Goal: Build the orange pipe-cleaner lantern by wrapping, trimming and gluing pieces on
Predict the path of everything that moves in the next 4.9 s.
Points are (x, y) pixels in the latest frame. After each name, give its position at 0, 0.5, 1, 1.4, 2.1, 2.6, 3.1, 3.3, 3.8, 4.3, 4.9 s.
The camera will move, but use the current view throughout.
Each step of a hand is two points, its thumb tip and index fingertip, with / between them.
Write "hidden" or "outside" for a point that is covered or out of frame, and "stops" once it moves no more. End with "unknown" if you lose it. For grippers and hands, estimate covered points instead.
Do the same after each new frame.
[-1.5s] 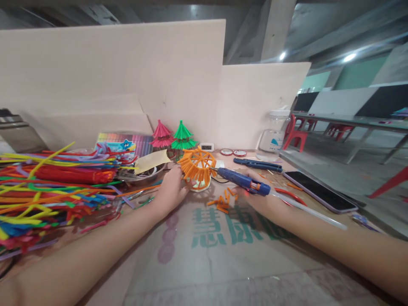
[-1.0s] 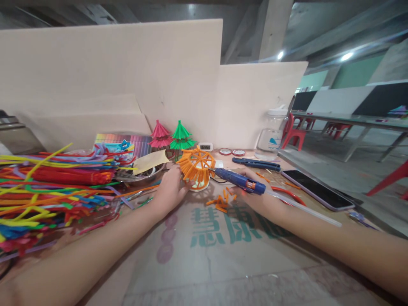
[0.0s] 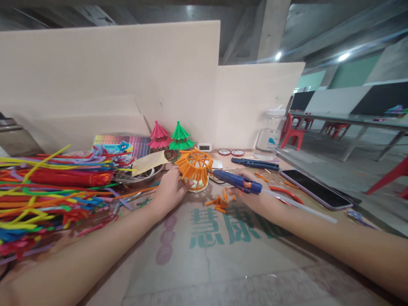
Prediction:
blue hot glue gun: (237, 180) (237, 180) (239, 180) (239, 180) (237, 181) (233, 152) (221, 154) stops
short orange pipe-cleaner piece: hidden hidden hidden hidden hidden hidden hidden hidden (227, 189) (214, 173) (213, 174)
right hand: (229, 189)/(230, 183) (229, 188)/(230, 183) (230, 188)/(230, 180) (230, 187)/(231, 179) (228, 189)/(229, 180) (228, 159)/(229, 165) (224, 161)/(225, 159) (237, 164)/(234, 164) (230, 189)/(229, 190) (215, 172)/(217, 178) (215, 180)/(224, 190)

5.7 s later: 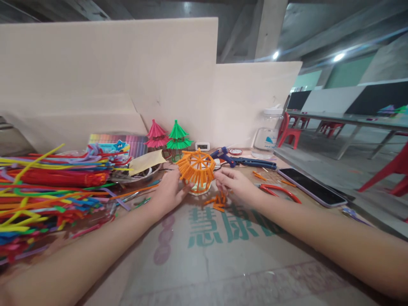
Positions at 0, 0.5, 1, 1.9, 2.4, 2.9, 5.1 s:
blue hot glue gun: (220, 153) (220, 153) (220, 153) (220, 153) (220, 153) (220, 153) (238, 187)
right hand: (213, 174)/(217, 182) (209, 180)/(214, 187) (209, 179)/(216, 181) (209, 183)/(206, 171) (211, 180)/(208, 171) (222, 162)/(227, 167) (228, 196)/(230, 187)

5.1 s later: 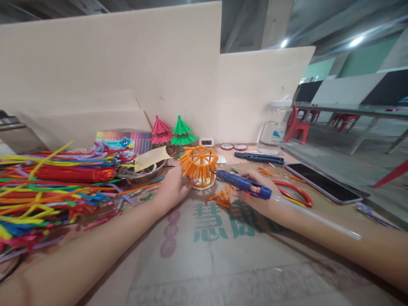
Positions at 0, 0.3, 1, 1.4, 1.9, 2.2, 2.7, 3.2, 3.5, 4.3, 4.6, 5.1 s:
blue hot glue gun: (244, 183) (243, 185) (243, 184) (244, 183) (244, 183) (243, 184) (236, 148) (227, 149) stops
right hand: (233, 192)/(235, 182) (232, 194)/(233, 182) (232, 194)/(233, 181) (233, 194)/(232, 179) (233, 194)/(232, 179) (232, 194)/(231, 181) (233, 156)/(236, 157) (230, 158)/(233, 155) (242, 165)/(240, 166) (219, 162)/(220, 161) (218, 172)/(221, 178) (216, 176)/(221, 182)

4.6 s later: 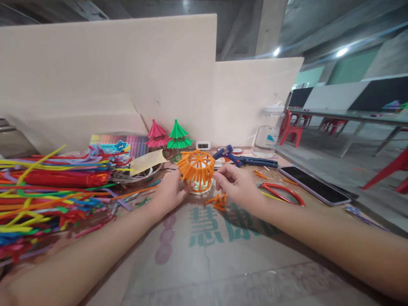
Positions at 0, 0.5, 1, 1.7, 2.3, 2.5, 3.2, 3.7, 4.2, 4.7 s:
right hand: (214, 176)/(217, 182) (212, 180)/(217, 186) (209, 177)/(215, 185) (209, 183)/(206, 170) (209, 183)/(207, 168) (210, 180)/(207, 170) (210, 182)/(208, 173) (213, 172)/(208, 172) (213, 176)/(209, 176) (222, 170)/(208, 173)

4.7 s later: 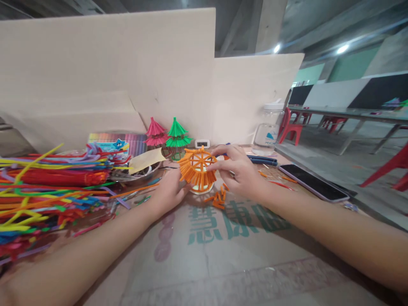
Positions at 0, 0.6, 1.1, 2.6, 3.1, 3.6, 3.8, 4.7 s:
orange pipe-cleaner lantern: (199, 169) (197, 170) (196, 171) (195, 171) (196, 170) (193, 166) stops
blue hot glue gun: (223, 149) (223, 149) (223, 149) (223, 150) (223, 152) (238, 153) (240, 175) (238, 179)
left hand: (191, 184)/(192, 171) (193, 183)/(194, 170) (190, 181)/(191, 178) (195, 185)/(191, 179) (195, 185)/(190, 181) (192, 184)/(193, 169) stops
right hand: (221, 168)/(206, 171) (221, 168)/(205, 170) (232, 148)/(234, 153) (237, 153)/(235, 153) (223, 160)/(225, 156) (230, 161)/(228, 159) (230, 183)/(229, 180) (228, 187)/(234, 187)

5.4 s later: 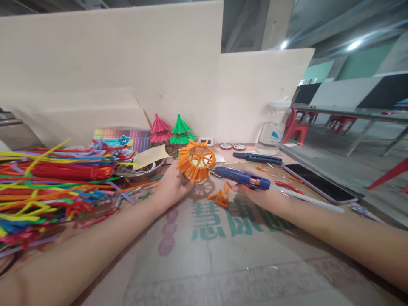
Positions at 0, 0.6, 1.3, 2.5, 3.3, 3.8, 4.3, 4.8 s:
right hand: (231, 185)/(240, 186) (230, 187)/(242, 186) (230, 187)/(239, 187) (231, 186)/(234, 176) stops

